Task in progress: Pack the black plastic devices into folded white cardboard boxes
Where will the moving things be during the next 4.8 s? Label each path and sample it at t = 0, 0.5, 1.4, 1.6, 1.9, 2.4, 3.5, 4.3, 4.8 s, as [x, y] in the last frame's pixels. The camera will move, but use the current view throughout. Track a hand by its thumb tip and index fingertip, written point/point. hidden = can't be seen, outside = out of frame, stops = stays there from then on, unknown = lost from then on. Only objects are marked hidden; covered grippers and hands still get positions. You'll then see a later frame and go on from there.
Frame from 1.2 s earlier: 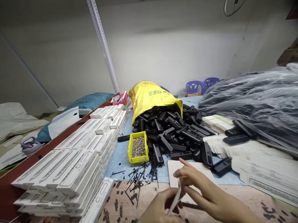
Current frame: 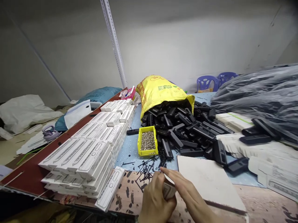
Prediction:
white printed cardboard box: [168, 188] [162, 187] [146, 178] [146, 178] [146, 178] [146, 178] [146, 178] [147, 170] [165, 176]
black plastic device: hidden hidden [197, 160] [203, 173] [206, 174] [200, 169] [208, 174] [180, 156] [179, 156]
left hand: [166, 194]/[167, 177] [161, 183]/[152, 162] [176, 181]/[182, 182] [174, 178]/[180, 181] [175, 170]/[174, 170] [178, 170]/[174, 172] [174, 175]/[171, 171] [147, 177]/[136, 161] [170, 192]/[157, 154]
right hand: [172, 180]/[161, 170] [168, 173]/[163, 167] [200, 163]/[198, 158] [206, 178]/[204, 169] [208, 176]/[210, 168] [204, 159]/[206, 159] [205, 170]/[210, 167] [186, 147]/[182, 147] [180, 155]/[181, 143]

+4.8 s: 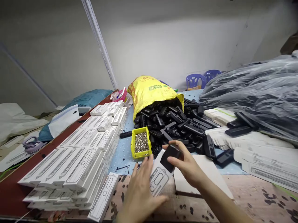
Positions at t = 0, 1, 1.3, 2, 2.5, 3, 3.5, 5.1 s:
white printed cardboard box: [158, 178] [146, 172] [151, 177] [151, 180] [148, 179] [140, 186] [126, 196] hidden
white printed cardboard box: [271, 165] [271, 165] [271, 165] [271, 165] [271, 165] [271, 165] hidden [265, 163]
black plastic device: [170, 157] [148, 171] [153, 175] [153, 176] [151, 176] hidden hidden hidden
left hand: [163, 195]/[150, 158] [150, 181]/[143, 165] [156, 187]/[148, 167] [157, 191]/[150, 168] [156, 190]/[142, 167] [147, 186]/[140, 175] [136, 194]/[129, 185] [165, 168]/[160, 156]
right hand: [170, 156]/[171, 143] [159, 155]/[158, 156] [154, 162]/[153, 165] [156, 165]/[156, 168] [154, 166]/[152, 154] [145, 180]/[143, 179] [130, 189]/[130, 191] [269, 165]/[265, 152]

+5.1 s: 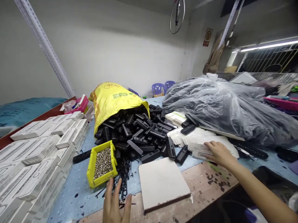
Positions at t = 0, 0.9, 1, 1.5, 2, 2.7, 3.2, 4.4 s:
white printed cardboard box: [207, 152] [139, 207] [139, 197] outside outside outside [123, 221] outside
left hand: [129, 194]/[124, 179] [148, 202]/[152, 179] [147, 208]/[153, 185] outside/[158, 204] outside [135, 222]/[128, 200] [129, 213]/[124, 193] [134, 170]/[136, 169]
right hand: [209, 154]/[205, 145] [153, 187]/[150, 165] [156, 196]/[147, 178] [159, 222]/[140, 195] [145, 204]/[131, 200] [138, 204]/[133, 202] [135, 180]/[132, 176] [162, 155]/[163, 152]

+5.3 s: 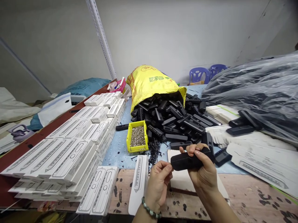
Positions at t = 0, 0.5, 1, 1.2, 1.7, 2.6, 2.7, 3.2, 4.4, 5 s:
white printed cardboard box: [139, 183] [143, 189] [158, 173] [153, 171] [146, 165] [149, 184] [149, 184] [147, 184] [92, 191] [92, 191]
black plastic device: [191, 160] [193, 163] [177, 155] [167, 149] [162, 159] [155, 173] [156, 173] hidden hidden hidden
left hand: [174, 167]/[172, 169] [128, 181]/[151, 171] [152, 179]/[154, 160] [160, 183]/[157, 167] [153, 173]/[141, 152] [156, 192]/[150, 166] [158, 195]/[151, 167] [155, 185]/[150, 168] [141, 141]/[142, 138] [161, 168]/[165, 171]
right hand: [194, 151]/[198, 153] [185, 160]/[188, 159] [180, 147]/[181, 141] [177, 150]/[168, 135] [154, 154]/[157, 148] [158, 166]/[159, 174] [158, 168]/[159, 175] [150, 177]/[144, 167] [180, 138]/[176, 132] [192, 157]/[193, 152]

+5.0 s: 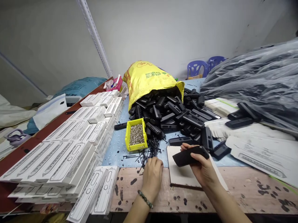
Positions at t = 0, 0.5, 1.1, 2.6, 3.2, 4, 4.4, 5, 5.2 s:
white printed cardboard box: [264, 158] [264, 158] [264, 158] [188, 173] [186, 183] [171, 185] [147, 174] [133, 165] [132, 165]
black plastic device: [190, 155] [190, 160] [192, 164] [173, 154] [173, 154] [173, 154] [167, 152] hidden hidden
left hand: [161, 165]/[164, 168] [169, 165]/[166, 164] [173, 170]/[173, 172] [202, 177]/[202, 163] [201, 197]/[189, 170] [161, 180]/[156, 161] [146, 186]/[141, 167] [140, 171]/[128, 158] [139, 172]/[129, 158]
right hand: [191, 153]/[192, 147] [193, 149]/[194, 148] [191, 156]/[194, 155] [201, 169]/[192, 155] [185, 164]/[174, 158] [180, 163]/[171, 158] [171, 153]/[162, 142] [159, 148]/[157, 149] [158, 149]/[155, 146]

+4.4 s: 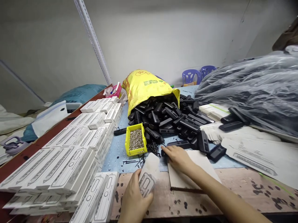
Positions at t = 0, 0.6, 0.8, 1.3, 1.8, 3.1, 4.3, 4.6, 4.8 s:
white printed cardboard box: [148, 177] [134, 168] [133, 168] [145, 170] [149, 179] [106, 182] [104, 193] stops
black plastic device: [166, 154] hidden hidden hidden [146, 173] hidden hidden hidden hidden
black plastic device: hidden hidden hidden hidden hidden hidden [199, 163] [194, 167] [194, 167]
left hand: [147, 189]/[142, 170] [141, 173]/[129, 162] [140, 174]/[130, 162] [148, 183]/[141, 163] [157, 189]/[140, 162] [110, 180]/[108, 170] [139, 174]/[143, 172] [152, 175]/[155, 176] [152, 174]/[154, 176]
right hand: [170, 156]/[162, 145] [158, 151]/[157, 152] [157, 153]/[155, 150] [155, 156]/[154, 160] [149, 165]/[150, 156] [187, 159]/[183, 153] [196, 157]/[194, 153] [189, 162]/[189, 158] [188, 163]/[188, 158]

